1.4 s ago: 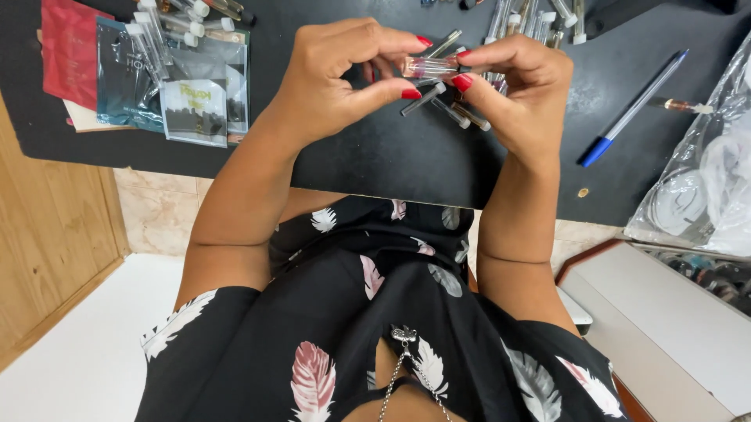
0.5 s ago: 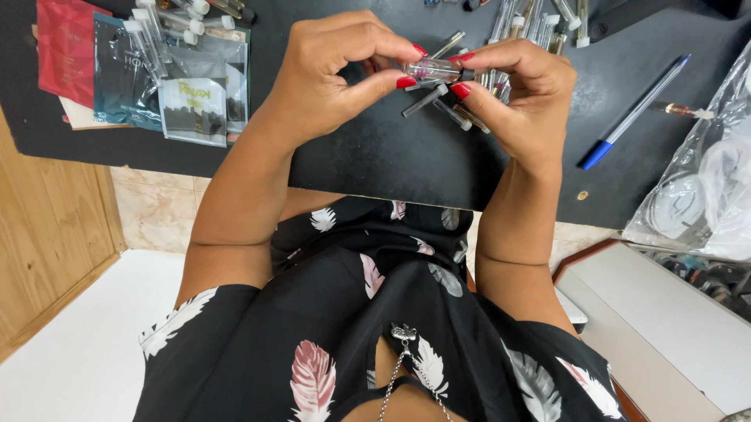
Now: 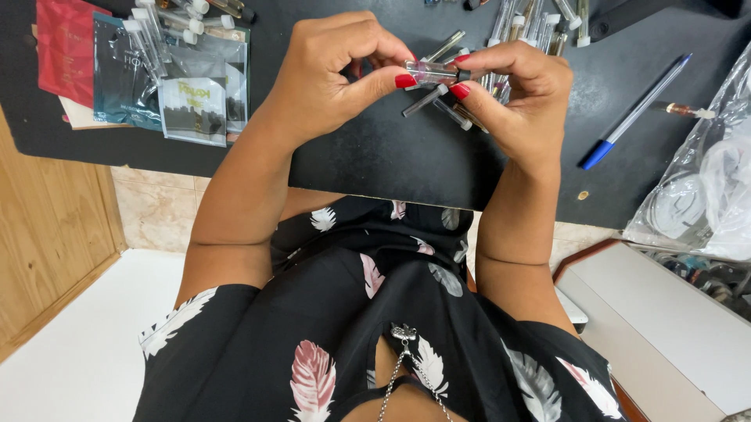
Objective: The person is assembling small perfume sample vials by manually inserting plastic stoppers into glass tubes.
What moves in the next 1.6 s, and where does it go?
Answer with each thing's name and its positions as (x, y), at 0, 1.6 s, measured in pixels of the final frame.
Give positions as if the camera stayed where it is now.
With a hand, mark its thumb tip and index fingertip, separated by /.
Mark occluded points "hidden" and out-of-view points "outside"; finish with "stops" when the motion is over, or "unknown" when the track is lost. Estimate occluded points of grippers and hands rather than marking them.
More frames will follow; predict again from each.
left hand: (417, 68)/(409, 69) (402, 54)/(422, 44)

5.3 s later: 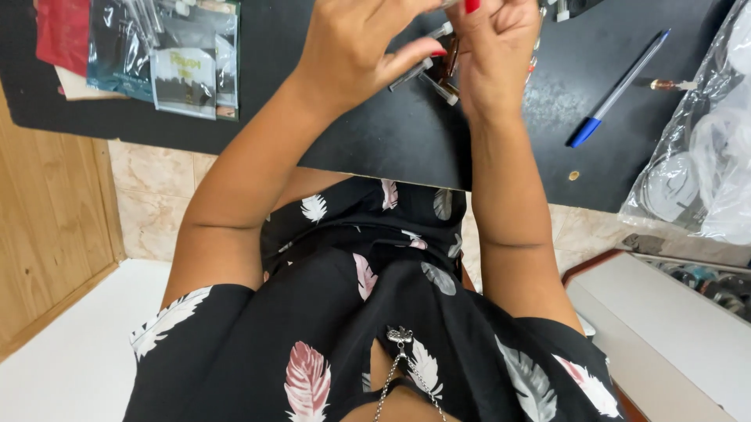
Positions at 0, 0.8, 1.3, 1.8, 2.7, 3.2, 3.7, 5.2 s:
clear sample vial with white stopper: hidden (418, 33) (420, 33) (440, 74) (450, 80) (444, 81) (421, 102) (440, 78)
left hand: (445, 37)/(434, 0) (400, 24)/(388, 16) (399, 25)/(393, 21) (431, 93)/(430, 97) (430, 97)/(423, 102) (439, 102)/(426, 114) (435, 102)/(437, 119) (436, 109)/(428, 84)
right hand: outside (447, 41)/(453, 32) (439, 39)/(455, 36) (450, 64)/(445, 54) (462, 74)/(466, 60) (449, 72)/(442, 59) (415, 88)/(387, 87) (442, 60)/(425, 49)

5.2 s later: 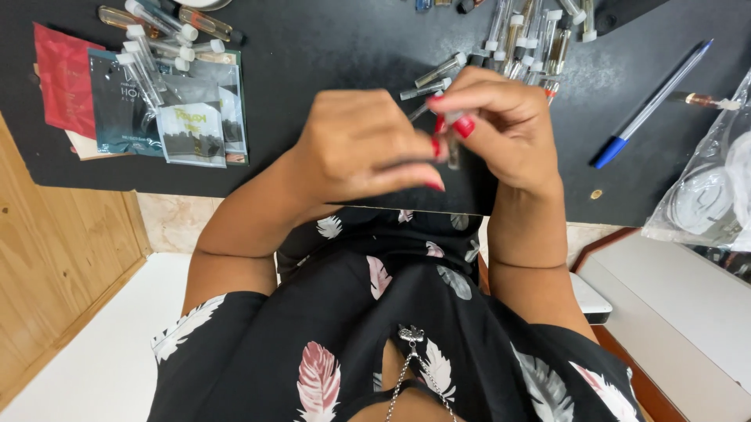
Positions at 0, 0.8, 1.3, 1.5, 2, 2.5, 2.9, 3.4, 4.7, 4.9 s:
clear sample vial with white stopper: (452, 141) (438, 136) (438, 136) (435, 137) (434, 141) (438, 137) (437, 138) (435, 146) hidden hidden
left hand: (448, 179)/(439, 154) (402, 134)/(406, 124) (404, 134)/(406, 137) (404, 135)/(406, 132) (409, 144)/(408, 132) (401, 133)/(407, 140) (407, 135)/(409, 143) (405, 144)/(403, 146) (188, 35)/(186, 52) (191, 27)/(188, 65)
right hand: (453, 115)/(434, 104) (457, 142)/(471, 130) (460, 137)/(475, 133) (460, 139)/(474, 133) (460, 145)/(473, 135) (461, 141)/(475, 141) (461, 142)/(475, 142) (452, 160)/(467, 149) (532, 0)/(535, 7) (544, 2)/(542, 17)

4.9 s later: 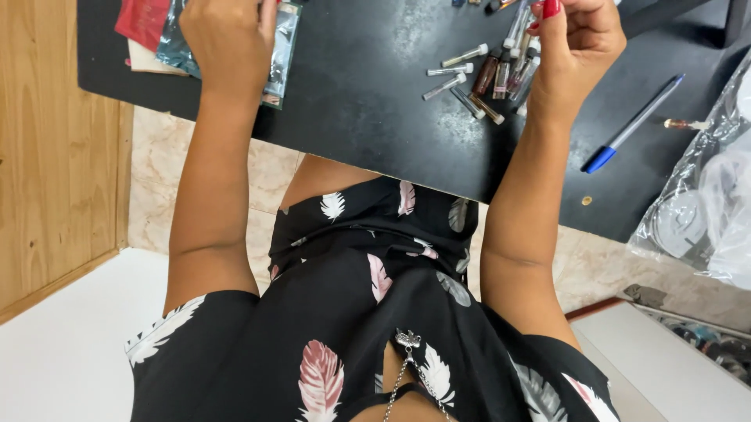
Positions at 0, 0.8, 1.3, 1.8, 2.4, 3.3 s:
clear sample vial with white stopper: (449, 70) (449, 70) (460, 53) (473, 31) (455, 45) (453, 51)
left hand: outside/(253, 14) (422, 70)/(414, 69) (429, 45)/(421, 67) (460, 32)/(461, 21) (437, 35)/(435, 21) (433, 44)/(430, 31)
right hand: outside/(553, 10) outside/(532, 11) (444, 68)/(433, 54) (492, 27)/(506, 23) (478, 51)/(480, 45) (475, 58)/(473, 53)

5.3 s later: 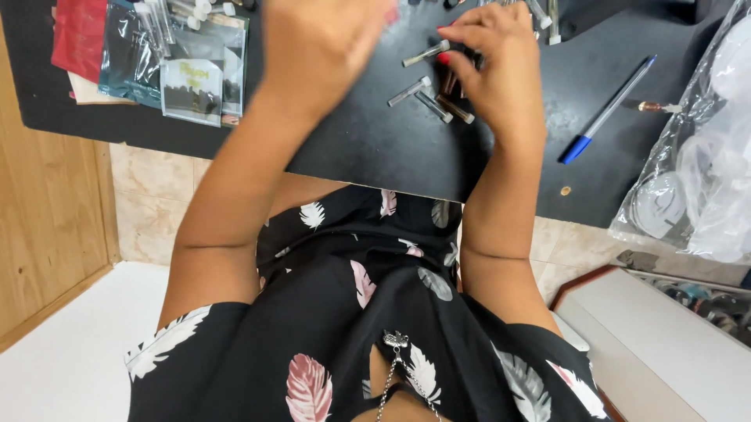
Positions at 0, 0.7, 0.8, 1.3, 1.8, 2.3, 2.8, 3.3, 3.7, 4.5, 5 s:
yellowish sample vial with white stopper: (426, 54) (433, 82) (438, 89) (420, 90) (411, 67) (432, 61) (412, 66) (409, 68) (408, 67) (404, 72) (404, 73)
right hand: (447, 49)/(443, 31) (437, 50)/(431, 36) (439, 60)/(429, 21) (428, 71)/(426, 18) (428, 77)/(433, 69) (421, 71)/(429, 41) (429, 72)/(435, 53) (422, 74)/(428, 64) (422, 71)/(424, 64) (427, 66)/(419, 86) (428, 65)/(416, 87)

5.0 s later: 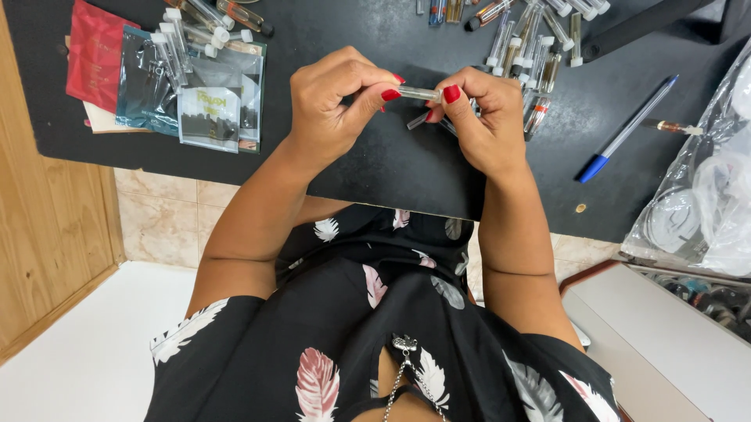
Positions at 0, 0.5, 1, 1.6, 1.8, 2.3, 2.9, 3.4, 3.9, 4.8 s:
clear sample vial with white stopper: (422, 118) (422, 118) (422, 118) (422, 118) (422, 118) (422, 118) (422, 118) (422, 118) (422, 118) (455, 71)
left hand: (396, 82)/(398, 84) (394, 84)/(398, 82) (389, 86)/(397, 82) (388, 84)/(393, 90) (392, 85)/(393, 92) (386, 82)/(392, 87) (391, 88)/(401, 93) outside/(243, 20) (424, 124)/(413, 106) (478, 117)/(461, 119)
right hand: (445, 86)/(430, 104) (441, 86)/(430, 99) (440, 88)/(428, 99) (444, 87)/(432, 118) (448, 85)/(432, 124) (430, 93)/(426, 102) (443, 76)/(433, 135) (582, 56)/(505, 49) (549, 45)/(504, 46) (459, 79)/(465, 51)

